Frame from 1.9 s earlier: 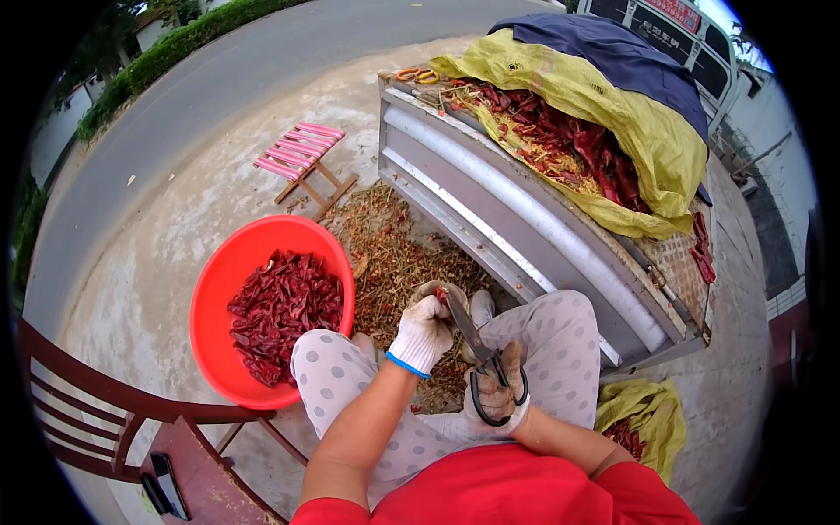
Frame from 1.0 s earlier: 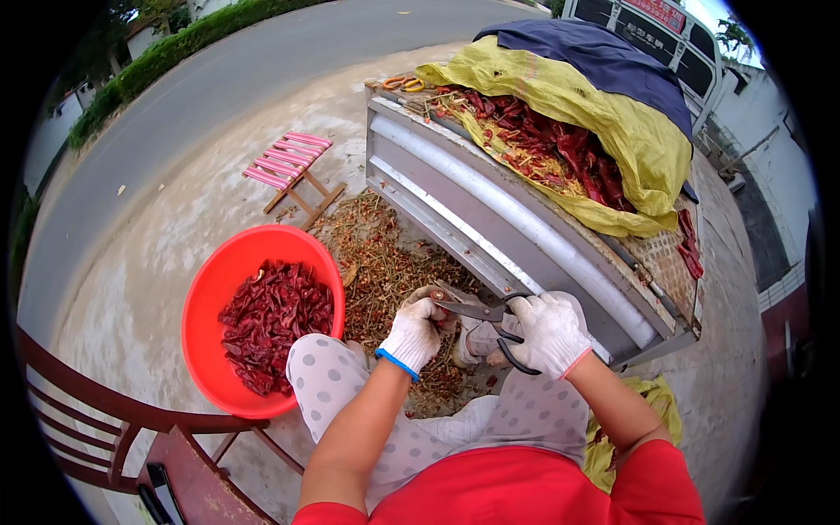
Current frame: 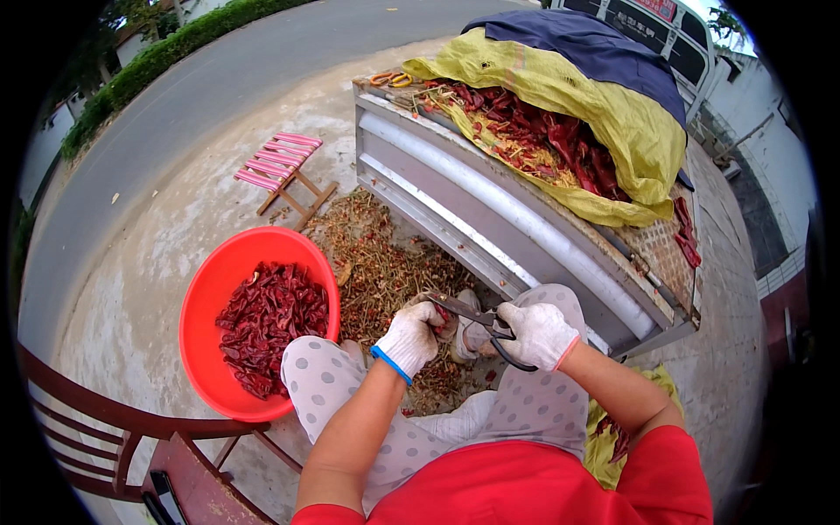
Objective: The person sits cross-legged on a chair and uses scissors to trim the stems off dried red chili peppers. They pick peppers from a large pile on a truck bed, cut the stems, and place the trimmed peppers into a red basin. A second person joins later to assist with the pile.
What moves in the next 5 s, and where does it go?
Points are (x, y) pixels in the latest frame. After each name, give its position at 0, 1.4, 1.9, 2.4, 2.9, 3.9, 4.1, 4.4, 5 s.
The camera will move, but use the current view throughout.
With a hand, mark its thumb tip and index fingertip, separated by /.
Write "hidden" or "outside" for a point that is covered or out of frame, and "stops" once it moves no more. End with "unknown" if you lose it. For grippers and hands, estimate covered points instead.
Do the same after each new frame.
black-handled scissors: (487, 322) (661, 255) stops
dried red chili pepper: (442, 312) (359, 298) (405, 312) (418, 311) (445, 324) (431, 308) (433, 308) (432, 323) (436, 333)
dried red chili pepper: hidden hidden hidden (596, 186) (434, 320) (422, 310) (422, 310) (431, 308) (440, 310)
dried red chili pepper: hidden hidden hidden hidden hidden (591, 166) (518, 262) (456, 319) (448, 328)
left hand: (435, 322)/(440, 306) (347, 285)/(348, 277) (407, 294)/(409, 295) (412, 295)/(421, 292) (425, 283)/(449, 297) (425, 292)/(427, 286) (427, 289)/(430, 284) (442, 300)/(443, 283) (464, 326)/(467, 306)
right hand: (492, 342)/(508, 323) (611, 203)/(612, 199) (589, 189)/(599, 182) (592, 167)/(588, 162) (464, 316)/(450, 302) (598, 184)/(603, 173) (530, 272)/(534, 261) (453, 306)/(464, 319) (461, 313)/(455, 306)

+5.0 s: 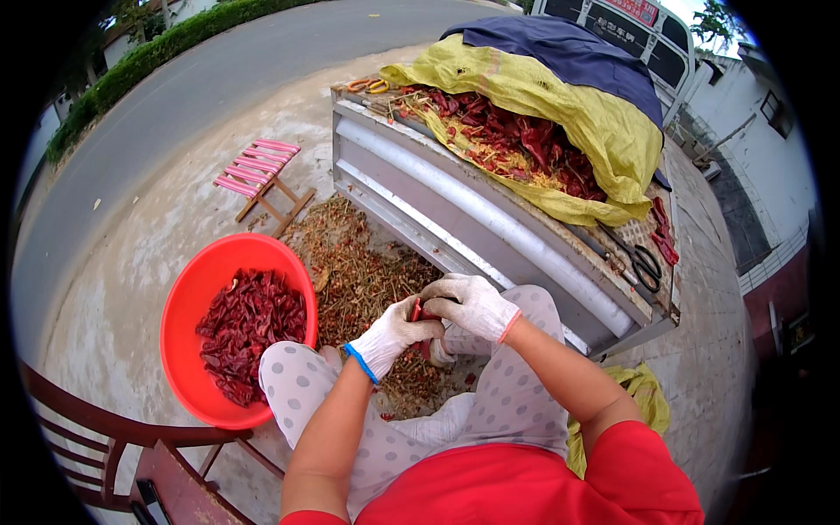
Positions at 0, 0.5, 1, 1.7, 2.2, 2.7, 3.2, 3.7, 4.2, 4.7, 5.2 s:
dried red chili pepper: (411, 336) (415, 344) (417, 338) (375, 321) hidden hidden hidden hidden hidden hidden hidden
dried red chili pepper: (415, 312) (414, 313) (413, 310) (363, 293) hidden hidden hidden hidden hidden hidden hidden
dried red chili pepper: (423, 331) (422, 323) (431, 309) (380, 290) hidden hidden hidden hidden hidden hidden hidden
small dried red chili pepper: hidden hidden hidden hidden hidden hidden (568, 183) (425, 300) (417, 297) (408, 295) (412, 308)
left hand: (439, 328)/(441, 309) (432, 324)/(438, 313) (431, 320)/(433, 315) (381, 295)/(381, 288) (255, 294)/(229, 277) (329, 290)/(333, 285) (391, 287)/(395, 275) (426, 311)/(435, 307) (413, 303)/(419, 292) (400, 302)/(411, 294) (403, 314)/(415, 305)
right hand: (436, 315)/(429, 308) (435, 312)/(430, 305) (438, 287)/(430, 296) (436, 255)/(430, 258) (523, 180)/(520, 177) (558, 176)/(558, 170) (560, 164)/(552, 161) (439, 300)/(428, 297) (426, 281)/(418, 277) (457, 283)/(451, 271) (652, 273)/(652, 256)

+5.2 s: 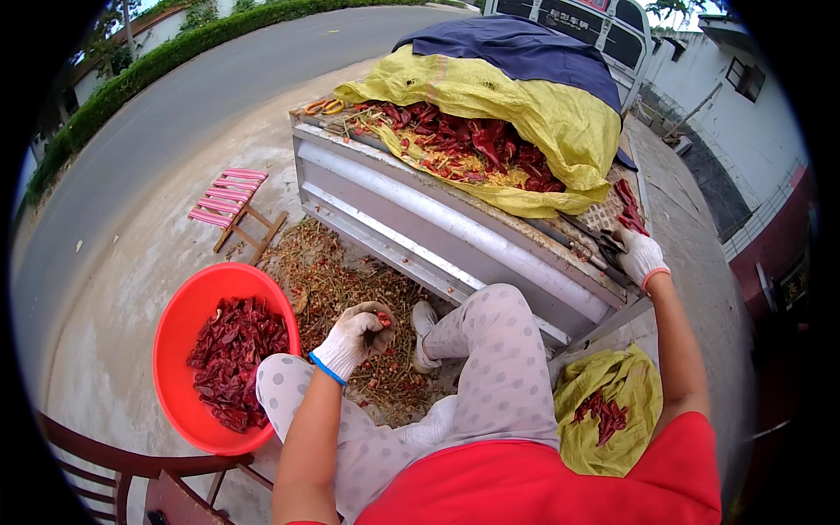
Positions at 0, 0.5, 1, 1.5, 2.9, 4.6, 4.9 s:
black-handled scissors: (597, 238) (587, 299) (439, 367) (444, 367) (418, 356) (420, 327) (416, 332)
small dried red chili pepper: (383, 320) (382, 323) (374, 331) (374, 332) (357, 329) (354, 306) (335, 300)
left hand: (375, 327)/(386, 317) (371, 328)/(383, 324) (361, 339)/(378, 332) (363, 339)/(380, 330) (347, 327)/(356, 342) (353, 313)/(358, 315) (327, 304)/(335, 303)
right hand: (623, 254)/(620, 238) (597, 315)/(597, 302) (458, 376)/(471, 403) (467, 351)/(472, 404) (449, 345)/(448, 388) (422, 345)/(433, 342) (409, 354)/(432, 347)

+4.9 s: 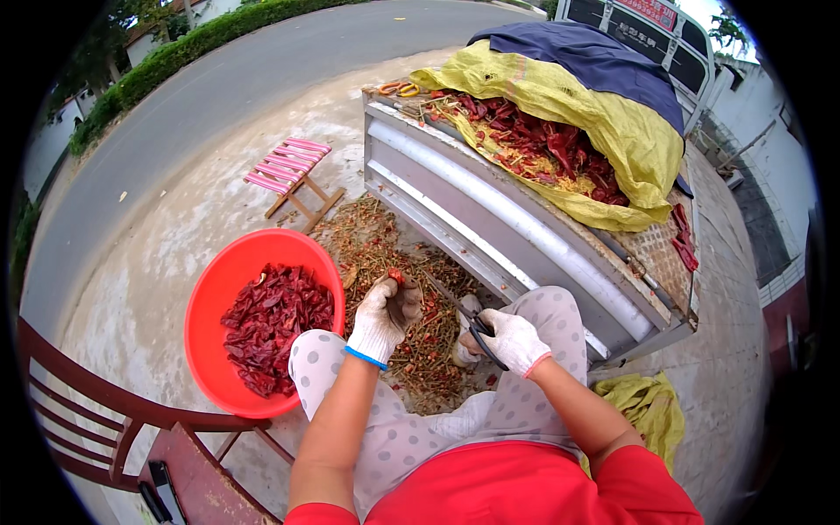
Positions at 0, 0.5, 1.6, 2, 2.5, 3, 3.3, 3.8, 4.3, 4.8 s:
black-handled scissors: (474, 320) (484, 337) (661, 267) stops
small dried red chili pepper: (395, 277) (368, 273) hidden hidden hidden hidden hidden hidden hidden hidden
dried red chili pepper: hidden hidden hidden hidden hidden (443, 307) (432, 303) (422, 310) (430, 312) (430, 304)
left hand: (386, 280)/(394, 281) (361, 278)/(374, 277) (329, 288)/(333, 286) (382, 302)/(384, 298) (403, 301)/(405, 295) (434, 312)/(438, 305) (419, 299)/(428, 296) (420, 304)/(434, 298) (436, 296)/(441, 297) (430, 298)/(427, 306)
right hand: (461, 341)/(483, 339) (482, 359)/(494, 354) (666, 270)/(670, 265) (602, 192)/(587, 181) (589, 191)/(591, 179) (448, 318)/(448, 297) (445, 316)/(436, 278) (430, 305)/(427, 291) (439, 292)/(438, 289) (434, 283)/(428, 288)

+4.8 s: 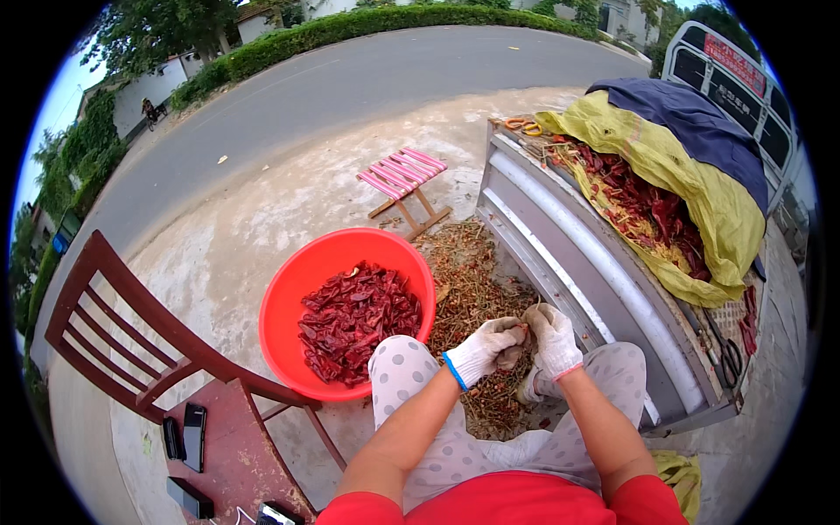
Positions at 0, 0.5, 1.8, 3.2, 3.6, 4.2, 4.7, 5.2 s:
black-handled scissors: (723, 345) (723, 345) (565, 353) (730, 346) stops
dried red chili pepper: (525, 336) (516, 328) (520, 335) (517, 331) (480, 306) hidden hidden hidden
dried red chili pepper: hidden hidden hidden hidden hidden hidden (556, 278) (489, 311)
left hand: (527, 330)/(522, 337) (517, 334)/(521, 335) (516, 346)/(525, 338) (515, 344)/(520, 331) (488, 312)/(490, 308) (396, 286)/(408, 280) (465, 304)/(479, 291) (489, 311)/(498, 300)
right hand: (533, 318)/(526, 321) (590, 327)/(595, 325) (561, 382)/(582, 350) (731, 364)/(739, 358) (694, 273)/(697, 268) (674, 232)/(679, 224) (569, 301)/(572, 296) (496, 336)/(508, 329)

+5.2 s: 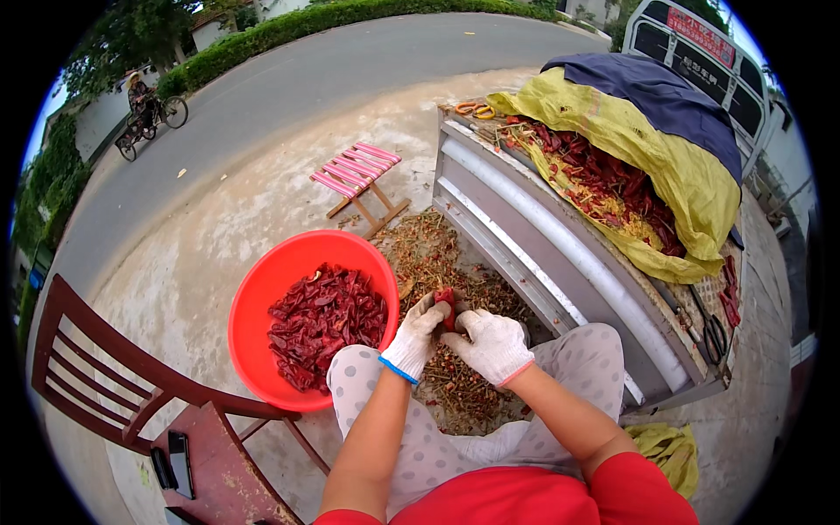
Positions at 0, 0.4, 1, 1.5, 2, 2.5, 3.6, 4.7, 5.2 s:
dried red chili pepper: (445, 307) (449, 307) (451, 306) (456, 304) (457, 309) (474, 315) hidden hidden hidden
red chili pepper with long stem: hidden hidden hidden hidden hidden hidden hidden (477, 285) (473, 310)
left hand: (446, 307)/(454, 294) (457, 321)/(462, 302) (463, 317)/(463, 310) (463, 316)/(461, 304) (462, 321)/(465, 312) (468, 323)/(471, 309) (331, 283)/(354, 276) (448, 299)/(465, 291) (461, 309)/(469, 302)
right hand: (454, 332)/(467, 324) (457, 310)/(455, 303) (464, 304)/(462, 295) (461, 303)/(475, 309) (473, 293)/(475, 312) (498, 263)/(493, 275) (620, 197)/(604, 185) (477, 328)/(467, 313) (458, 366)/(455, 349)

